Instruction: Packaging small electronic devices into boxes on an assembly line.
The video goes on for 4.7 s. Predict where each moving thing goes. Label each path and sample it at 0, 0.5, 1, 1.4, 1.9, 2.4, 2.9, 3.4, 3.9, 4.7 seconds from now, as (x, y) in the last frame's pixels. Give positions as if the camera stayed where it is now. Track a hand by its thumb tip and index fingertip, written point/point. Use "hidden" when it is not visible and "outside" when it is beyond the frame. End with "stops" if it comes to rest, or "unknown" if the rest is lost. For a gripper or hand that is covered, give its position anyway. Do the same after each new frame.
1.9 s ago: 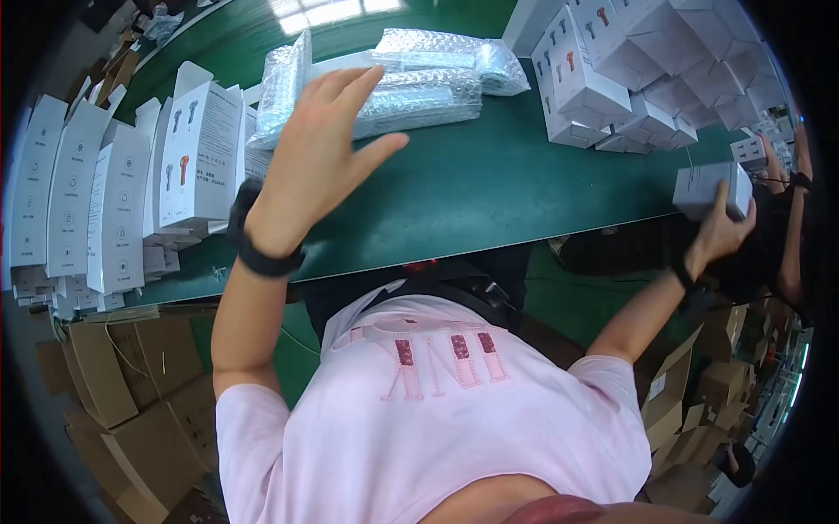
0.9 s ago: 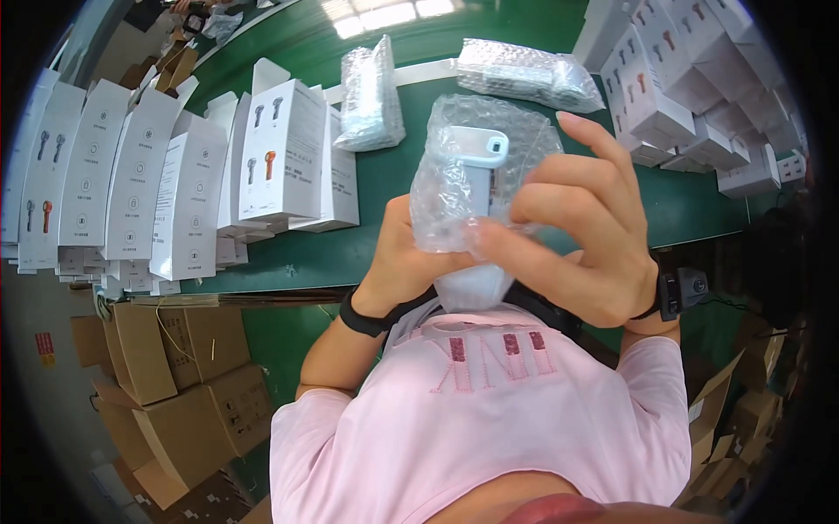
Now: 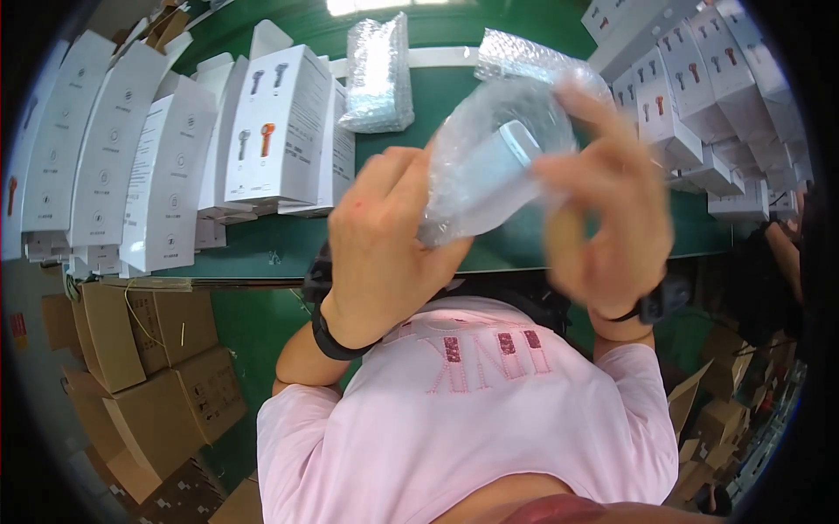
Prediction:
bubble-wrapped blue handheld fan: (492, 160) (469, 133) outside outside stops
bubble-wrapped blue handheld fan: (378, 75) (378, 75) (378, 75) (378, 75) (378, 75) (378, 75) (378, 75) (378, 75) (384, 37) (412, 114)
white product box: hidden outside outside outside outside (644, 31) (503, 36) (487, 254) (431, 251) (431, 251)
left hand: (458, 220)/(461, 142) (453, 198)/(419, 122) (415, 260)/(418, 234) (411, 248)/(409, 220) (441, 282)/(416, 184) (580, 70)/outside (516, 74)/(504, 59) (529, 208)/(478, 161) (459, 184)/(355, 87) (373, 183)/(293, 124)
right hand: (539, 196)/(544, 159) (521, 121)/(512, 84) outside outside outside (602, 41)/(600, 34) (594, 114)/(578, 103) outside (387, 6)/(387, 7) (445, 195)/(425, 179)

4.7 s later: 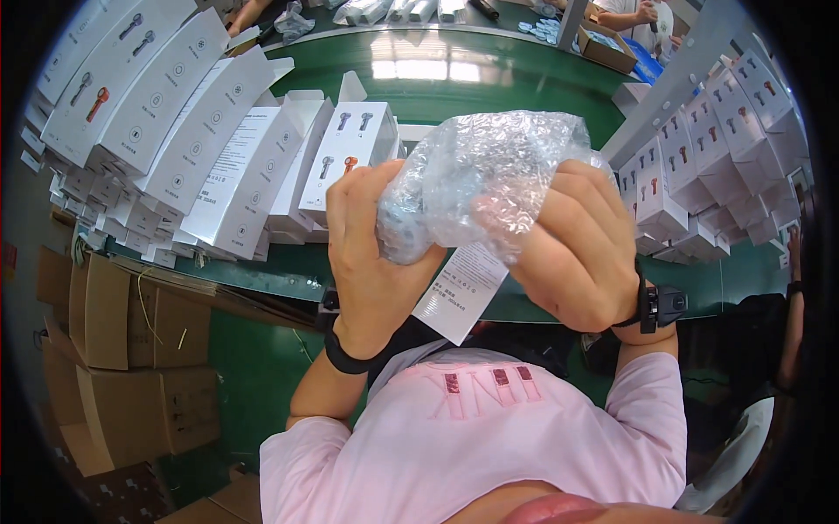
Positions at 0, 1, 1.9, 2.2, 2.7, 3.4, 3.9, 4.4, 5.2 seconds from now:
bubble-wrapped blue handheld fan: (478, 181) (574, 162) (547, 192) (476, 205) (481, 223) (498, 227) (512, 229) hidden hidden
white product box: (463, 287) (463, 287) (526, 255) (469, 235) (473, 244) (487, 239) (508, 242) (493, 241) (514, 260)
left hand: (436, 229)/(399, 167) (504, 170)/(472, 146) (473, 172)/(463, 206) (424, 182)/(439, 218) (470, 218)/(466, 157) (470, 270)/(453, 174) (461, 278)/(482, 234) (463, 275)/(451, 213) (502, 300)/(511, 258)
right hand: (506, 234)/(506, 216) (658, 76)/(654, 63) (622, 142)/(601, 117) (499, 199)/(493, 184) (526, 224)/(516, 200) (512, 251)/(499, 239) (557, 222)/(562, 144) (506, 289)/(481, 246) (518, 314)/(536, 248)

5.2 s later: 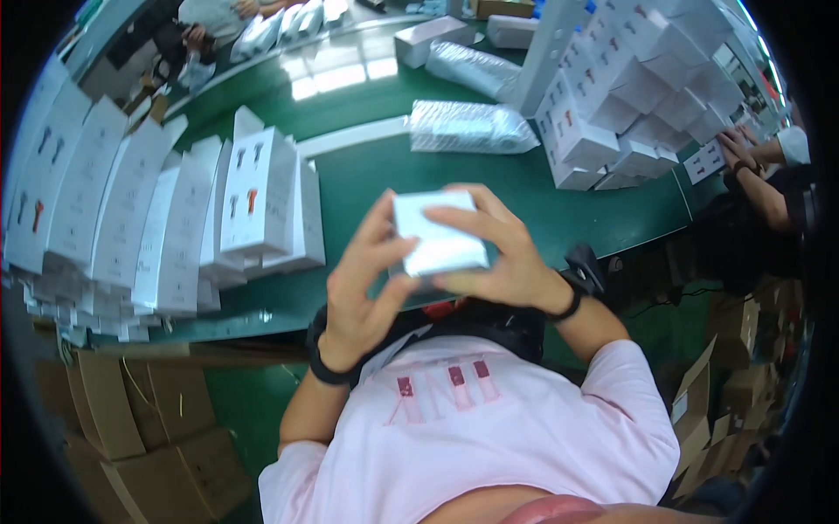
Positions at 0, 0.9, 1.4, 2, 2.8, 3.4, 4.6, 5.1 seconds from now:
white product box: (439, 233) (688, 177) (688, 177) (688, 177) hidden hidden hidden hidden
white product box: (433, 42) (428, 38) outside (233, 136) (212, 191) stops
bubble-wrapped blue handheld fan: (475, 71) (475, 71) (426, 69) (414, 58) (386, 176) (385, 145) outside (325, 13)
white product box: (513, 33) (513, 33) (513, 33) (513, 33) (513, 33) (513, 33) (513, 33) (398, 24)
left hand: (417, 278)/(411, 234) (414, 51)/(386, 30) outside (288, 161)/(215, 101) (365, 246)/(306, 184) (344, 202)/(413, 185) (402, 281)/(417, 219) (405, 296)/(409, 230)
right hand: (445, 287)/(437, 215) (726, 203)/(744, 204) (462, 94)/(485, 74) (430, 30)/(439, 30) (439, 191)/(412, 122) (392, 190)/(373, 147) outside (424, 20)/outside

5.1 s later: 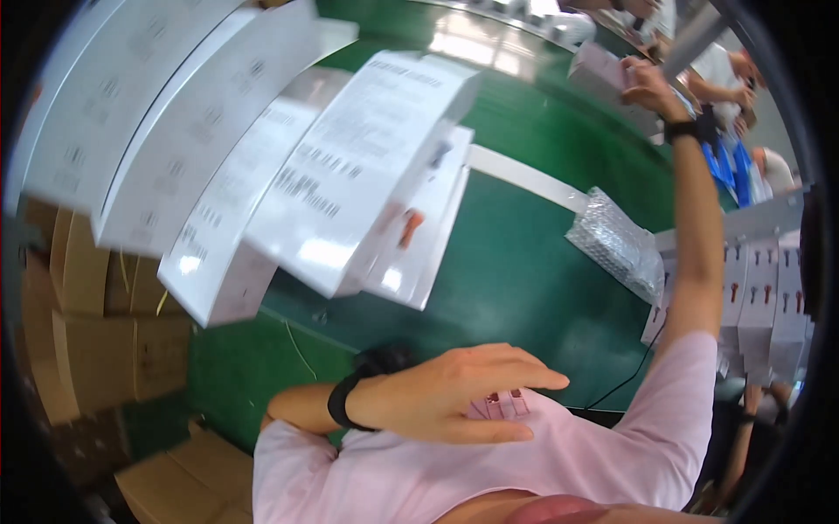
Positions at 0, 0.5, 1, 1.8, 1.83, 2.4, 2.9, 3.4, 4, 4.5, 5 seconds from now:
bubble-wrapped blue handheld fan: (619, 242) (619, 242) (619, 242) (619, 242) (619, 242) (619, 242) (619, 242) (619, 242) (619, 242) (619, 242) (620, 308)
white product box: (607, 79) (244, 166) (255, 149) stops
bubble-wrapped blue handheld fan: (723, 203) (723, 203) (723, 203) (608, 212) (590, 248) (581, 336) (552, 335) (598, 86) (571, 33) hidden hidden
left hand: (518, 434)/(556, 376) (473, 437)/(505, 378) (445, 434)/(483, 377) (440, 285)/(518, 274) (441, 282)/(526, 286) (522, 369)/(528, 318) (524, 394)/(533, 346) (462, 394)/(473, 313) (419, 373)/(434, 329) (444, 386)/(458, 323) (553, 382)/(542, 261)
right hand: (627, 90)/(626, 61) (413, 96)/outside (687, 136)/(702, 140) (545, 266)/(534, 251) (521, 322)/(496, 331) (571, 388)/(590, 390) (536, 394)/(560, 384) (625, 76)/(617, 86) (566, 40)/(578, 35) (615, 215)/(623, 164) (576, 357)/(618, 264)

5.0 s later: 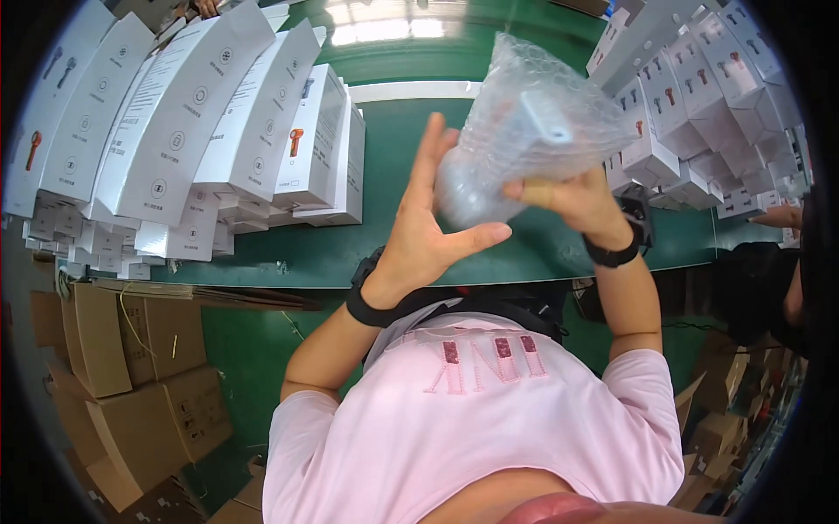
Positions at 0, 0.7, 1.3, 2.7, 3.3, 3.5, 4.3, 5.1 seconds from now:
bubble-wrapped blue handheld fan: (531, 134) (465, 178) (455, 172) hidden (539, 187) (544, 193) (587, 136) (426, 225)
white product box: (613, 39) (613, 39) (613, 39) (474, 120) hidden hidden (495, 222) (414, 212)
small bagged white cable: hidden hidden hidden hidden hidden (477, 118) (477, 118) (470, 136)
left hand: (499, 228)/(434, 125) (434, 199)/(407, 156) (438, 199)/(400, 170) (492, 201)/(379, 57) (538, 91)/(536, 63) (545, 66)/(548, 31) (458, 177)/(464, 138) (355, 216)/(361, 165)
right hand: (506, 192)/(506, 98) (498, 239)/(471, 224) (484, 226)/(491, 142) (523, 175)/(496, 143) (532, 137)/(568, 118) (533, 146)/(537, 136) (668, 78)/(670, 46) (473, 138)/(464, 113)

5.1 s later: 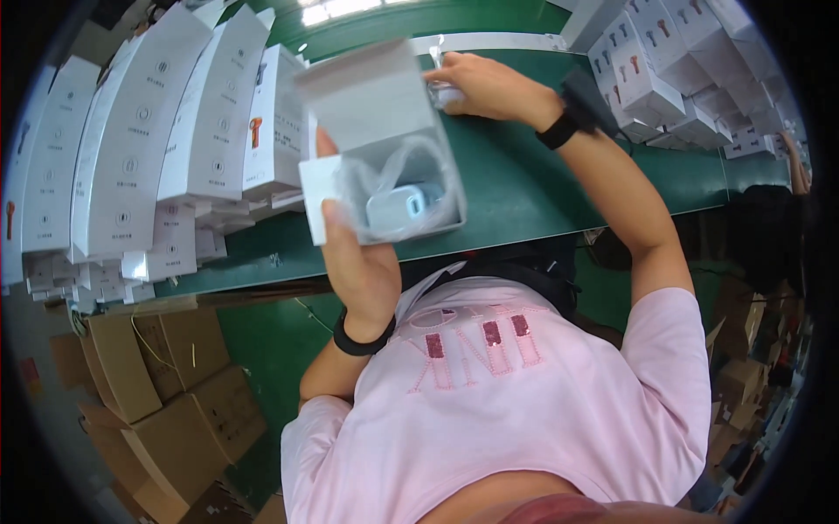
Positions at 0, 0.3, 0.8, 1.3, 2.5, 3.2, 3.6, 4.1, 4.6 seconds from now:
bubble-wrapped blue handheld fan: (400, 199) (459, 137) (457, 148) (462, 149) hidden hidden hidden hidden hidden
white product box: (391, 183) (465, 145) (472, 146) (476, 146) (468, 164) (727, 158) (744, 161) (744, 161) hidden
small bagged white cable: (447, 92) (567, 10) (418, 114) hidden hidden hidden hidden hidden hidden
white product box: hidden hidden hidden hidden outside outside outside hidden (58, 121)
left hand: (323, 201)/(325, 143) (383, 133)/(367, 81) (402, 137)/(381, 81) (466, 201)/(380, 112) (452, 222)/(437, 135) outside (529, 16)/outside (457, 369)/(198, 128) (361, 233)/(303, 156)
right hand: (452, 93)/(438, 68) outside (486, 96)/(470, 47) (570, 42)/outside (485, 220)/(473, 125) (734, 154)/(757, 158) (756, 228)/(778, 222) unknown

